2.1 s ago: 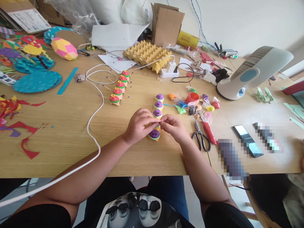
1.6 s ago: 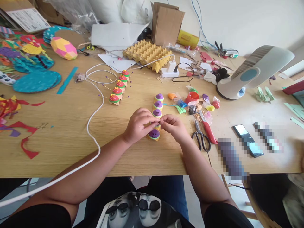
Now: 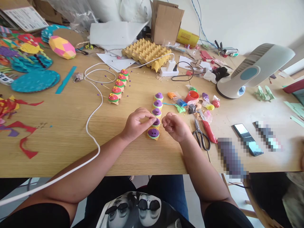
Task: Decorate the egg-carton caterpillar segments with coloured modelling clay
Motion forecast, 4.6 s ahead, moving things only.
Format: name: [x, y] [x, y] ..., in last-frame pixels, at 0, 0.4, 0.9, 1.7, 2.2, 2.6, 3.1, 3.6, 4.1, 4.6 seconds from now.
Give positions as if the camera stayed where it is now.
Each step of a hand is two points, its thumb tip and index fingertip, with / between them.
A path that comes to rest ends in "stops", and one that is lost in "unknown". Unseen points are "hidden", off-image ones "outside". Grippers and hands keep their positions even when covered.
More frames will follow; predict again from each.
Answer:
right hand: [167, 114]/[169, 121] [158, 119]/[160, 119] [157, 120]/[156, 117] [178, 105]/[173, 110] [218, 102]/[213, 107] [192, 117]/[191, 116] [187, 117]/[186, 116] [188, 118]/[187, 118] [198, 113]/[197, 114] [201, 104]/[198, 111]

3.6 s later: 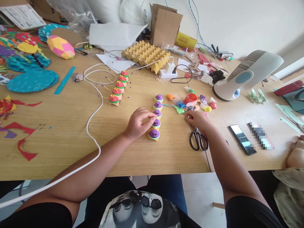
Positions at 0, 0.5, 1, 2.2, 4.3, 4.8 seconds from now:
tiny piece of black modelling clay: [157, 116] [157, 116] [157, 117] [158, 119] [184, 107] [149, 103]
left hand: [155, 118]/[157, 118] [155, 118]/[157, 118] [155, 118]/[157, 119] [156, 120]/[158, 120] [180, 109]/[183, 107] [145, 106]/[148, 104]
right hand: [187, 119]/[186, 119] [196, 115]/[196, 116] [200, 106]/[197, 113] [167, 112]/[161, 114] unknown

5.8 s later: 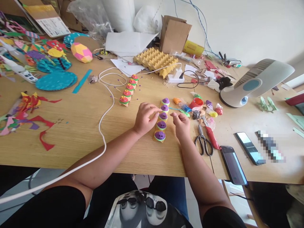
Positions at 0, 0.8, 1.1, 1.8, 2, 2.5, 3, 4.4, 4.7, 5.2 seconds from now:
tiny piece of black modelling clay: [162, 111] [166, 118] stops
left hand: [159, 113]/[162, 112] [166, 118]/[165, 118] [165, 118]/[165, 116] [163, 117]/[165, 114] [165, 118]/[166, 115] [165, 119]/[166, 116] stops
right hand: [173, 112]/[170, 118] [170, 116]/[165, 122] [165, 117]/[164, 120] [170, 114]/[166, 119] [167, 116]/[165, 120] [165, 117]/[163, 120] stops

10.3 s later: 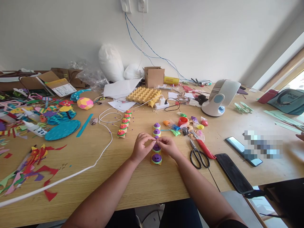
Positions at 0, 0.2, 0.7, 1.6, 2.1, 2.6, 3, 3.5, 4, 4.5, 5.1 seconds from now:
left hand: [155, 140]/[156, 141] [154, 140]/[155, 141] [154, 140]/[155, 141] [155, 141]/[156, 140] [155, 141]/[155, 141] [154, 140]/[154, 141] [153, 139]/[154, 139] [151, 138]/[152, 138] [150, 144]/[151, 143] [151, 145]/[151, 145] [150, 137]/[148, 137]
right hand: [156, 141]/[155, 143] [155, 142]/[155, 143] [155, 142]/[155, 143] [156, 142]/[155, 143] [156, 141]/[154, 142] [158, 139]/[157, 139] [166, 134]/[166, 139] [165, 133]/[166, 137] [166, 132]/[167, 136] [166, 132]/[167, 136] [165, 135]/[165, 133]

